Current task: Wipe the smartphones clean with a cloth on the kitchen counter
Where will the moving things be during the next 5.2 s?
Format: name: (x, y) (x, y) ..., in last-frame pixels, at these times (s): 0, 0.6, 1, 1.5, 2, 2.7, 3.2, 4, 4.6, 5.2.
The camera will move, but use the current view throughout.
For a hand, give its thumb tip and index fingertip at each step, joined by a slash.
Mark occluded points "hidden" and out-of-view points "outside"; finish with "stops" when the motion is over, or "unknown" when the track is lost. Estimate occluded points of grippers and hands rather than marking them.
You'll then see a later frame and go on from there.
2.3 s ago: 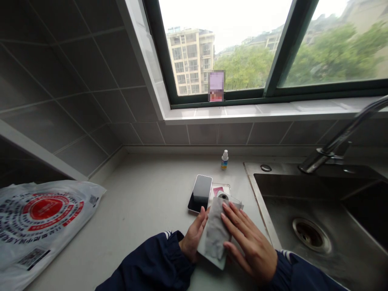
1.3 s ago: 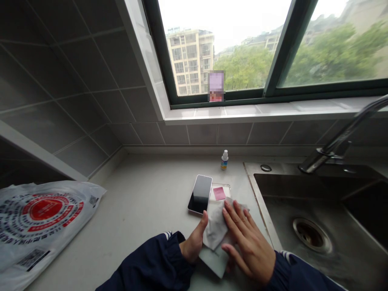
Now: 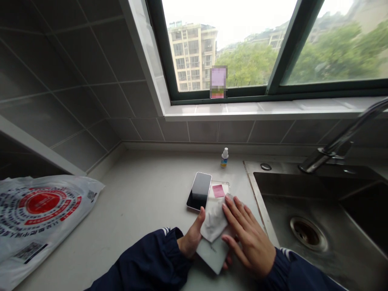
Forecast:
white-backed smartphone: (219, 239) (219, 238) (219, 240) (220, 232) (219, 236) (217, 236) (217, 221) (220, 244) (218, 230) (217, 219)
light gray cleaning cloth: (217, 218) (212, 236) (216, 218) (209, 240) (213, 227) (214, 217) (203, 251) (229, 214) (225, 223) (209, 238)
right hand: (227, 233)/(224, 206) (223, 243)/(215, 216) (227, 229)/(222, 204) (219, 247)/(211, 219) (223, 235)/(215, 210) (224, 230)/(220, 204) (215, 261)/(206, 229) (240, 214)/(234, 203) (235, 225)/(225, 212) (218, 255)/(205, 243)

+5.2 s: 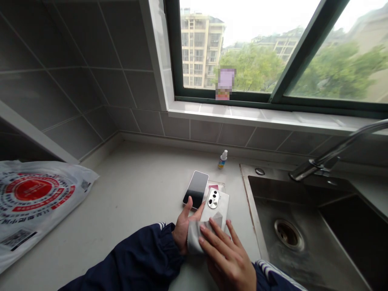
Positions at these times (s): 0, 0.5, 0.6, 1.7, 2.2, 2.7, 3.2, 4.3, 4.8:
white-backed smartphone: (213, 218) (210, 215) (212, 215) (210, 216) (216, 215) (222, 208) (224, 203) (218, 202) (218, 203)
light gray cleaning cloth: (203, 235) (204, 237) (203, 241) hidden (225, 258) (234, 245) (233, 237) stops
left hand: (190, 197)/(218, 199) (191, 199)/(215, 198) (193, 201)/(216, 200) (201, 206)/(208, 193) (214, 223)/(207, 191) (211, 216)/(205, 189) (205, 208)/(204, 190) (198, 196)/(190, 183) (195, 192)/(196, 188)
right hand: (211, 251)/(200, 240) (212, 250)/(204, 242) (210, 252)/(203, 243) (224, 233)/(223, 238) (220, 237)/(219, 243) (231, 214)/(223, 220) (232, 211)/(228, 220) (224, 216)/(227, 200) (226, 215)/(227, 200)

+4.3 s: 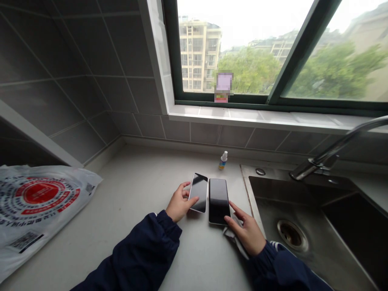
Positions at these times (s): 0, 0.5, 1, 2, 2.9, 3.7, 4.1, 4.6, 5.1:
white-backed smartphone: (219, 201) (219, 202) (218, 201) (217, 195) (217, 187) stops
pink-edged smartphone: (198, 193) (199, 192) (196, 196) (196, 197) (202, 206) (210, 223) (212, 227) (211, 226) (212, 223)
light gray cleaning cloth: (233, 237) (234, 237) (234, 230) (236, 229) (235, 211) (219, 206) (221, 204) (214, 218) (206, 230)
left hand: (199, 197)/(191, 184) (196, 193)/(197, 189) (196, 196)/(200, 188) (197, 196)/(200, 188) (198, 198)/(210, 194) (203, 203)/(222, 211) (206, 207)/(227, 226) (204, 204)/(225, 214) (204, 201)/(222, 209)
right hand: (226, 216)/(228, 200) (227, 216)/(228, 201) (226, 217)/(228, 200) (229, 209)/(228, 198) (240, 204)/(240, 193) (223, 234)/(216, 213) (224, 227)/(221, 206) (212, 249)/(207, 221) (209, 260)/(199, 235)

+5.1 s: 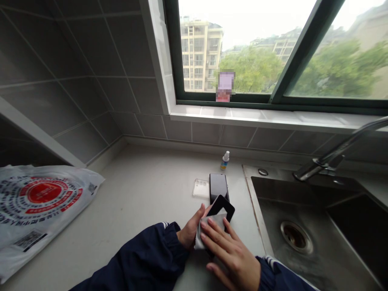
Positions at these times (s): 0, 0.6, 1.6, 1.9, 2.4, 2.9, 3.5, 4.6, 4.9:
pink-edged smartphone: (215, 224) (216, 231) (215, 221) (213, 218) (217, 232) (217, 225) (212, 219) (212, 224) (212, 225)
light gray cleaning cloth: (208, 231) (221, 206) (206, 236) (213, 227) (225, 203) (211, 227) (211, 239) (223, 212) (223, 211)
left hand: (206, 201)/(225, 209) (208, 210)/(230, 220) (204, 201)/(222, 203) (202, 201)/(221, 202) (218, 222)/(226, 208) (205, 206)/(224, 208) (199, 198)/(221, 199) (200, 200)/(222, 202) (201, 201)/(221, 203)
right hand: (212, 261)/(202, 235) (223, 232)/(221, 209) (209, 270)/(198, 246) (219, 248)/(206, 233) (227, 230)/(228, 206) (213, 257)/(204, 229) (219, 260)/(208, 251) (230, 228)/(221, 213) (230, 229)/(221, 212)

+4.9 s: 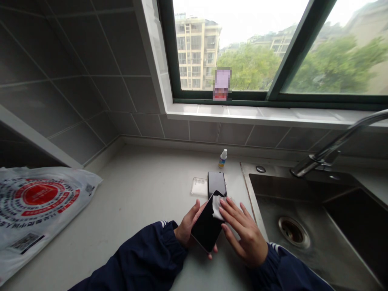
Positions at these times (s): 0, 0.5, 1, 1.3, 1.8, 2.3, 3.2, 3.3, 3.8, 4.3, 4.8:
pink-edged smartphone: (210, 222) (213, 228) (214, 223) (214, 221) (210, 220) (213, 230) (212, 220) stops
light gray cleaning cloth: (221, 209) (220, 203) (208, 228) (206, 235) (217, 223) (217, 205) (201, 237) (202, 237) (207, 235) stops
left hand: (199, 200)/(219, 201) (204, 205)/(222, 205) (202, 200)/(223, 203) (201, 200)/(223, 203) (198, 198)/(219, 199) (207, 210)/(227, 220) (196, 198)/(216, 202) (198, 199)/(216, 202) (201, 200)/(222, 202) stops
right hand: (228, 226)/(219, 209) (223, 230)/(221, 205) (211, 260)/(202, 232) (211, 268)/(201, 246) (224, 240)/(212, 230) (221, 233)/(218, 208) (206, 270)/(194, 248) (207, 264)/(195, 247) (211, 256)/(204, 250) (211, 251)/(207, 239) (209, 254)/(206, 241)

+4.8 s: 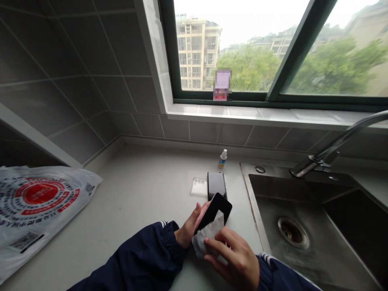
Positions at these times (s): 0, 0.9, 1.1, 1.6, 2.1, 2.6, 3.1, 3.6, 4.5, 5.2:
pink-edged smartphone: (212, 221) (212, 220) (210, 217) (205, 212) (210, 216) (213, 220) (211, 218) (218, 233) (218, 234) (219, 237)
light gray cleaning cloth: (208, 235) (208, 234) (206, 232) (205, 225) (209, 227) (209, 230) (214, 226) (225, 214) (234, 214) (233, 215)
left hand: (201, 200)/(221, 201) (201, 202)/(220, 200) (197, 199)/(216, 197) (191, 195)/(210, 194) (195, 200)/(211, 195) (198, 206)/(211, 201) (197, 201)/(214, 198) (212, 216)/(226, 207) (212, 217)/(230, 211) (213, 218)/(229, 216)
right hand: (209, 254)/(206, 240) (208, 254)/(205, 242) (209, 253)/(204, 240) (210, 257)/(202, 246) (211, 246)/(205, 241) (208, 253)/(201, 241) (218, 241)/(210, 222) (231, 222)/(228, 202) (236, 212)/(232, 206) (234, 213)/(231, 208)

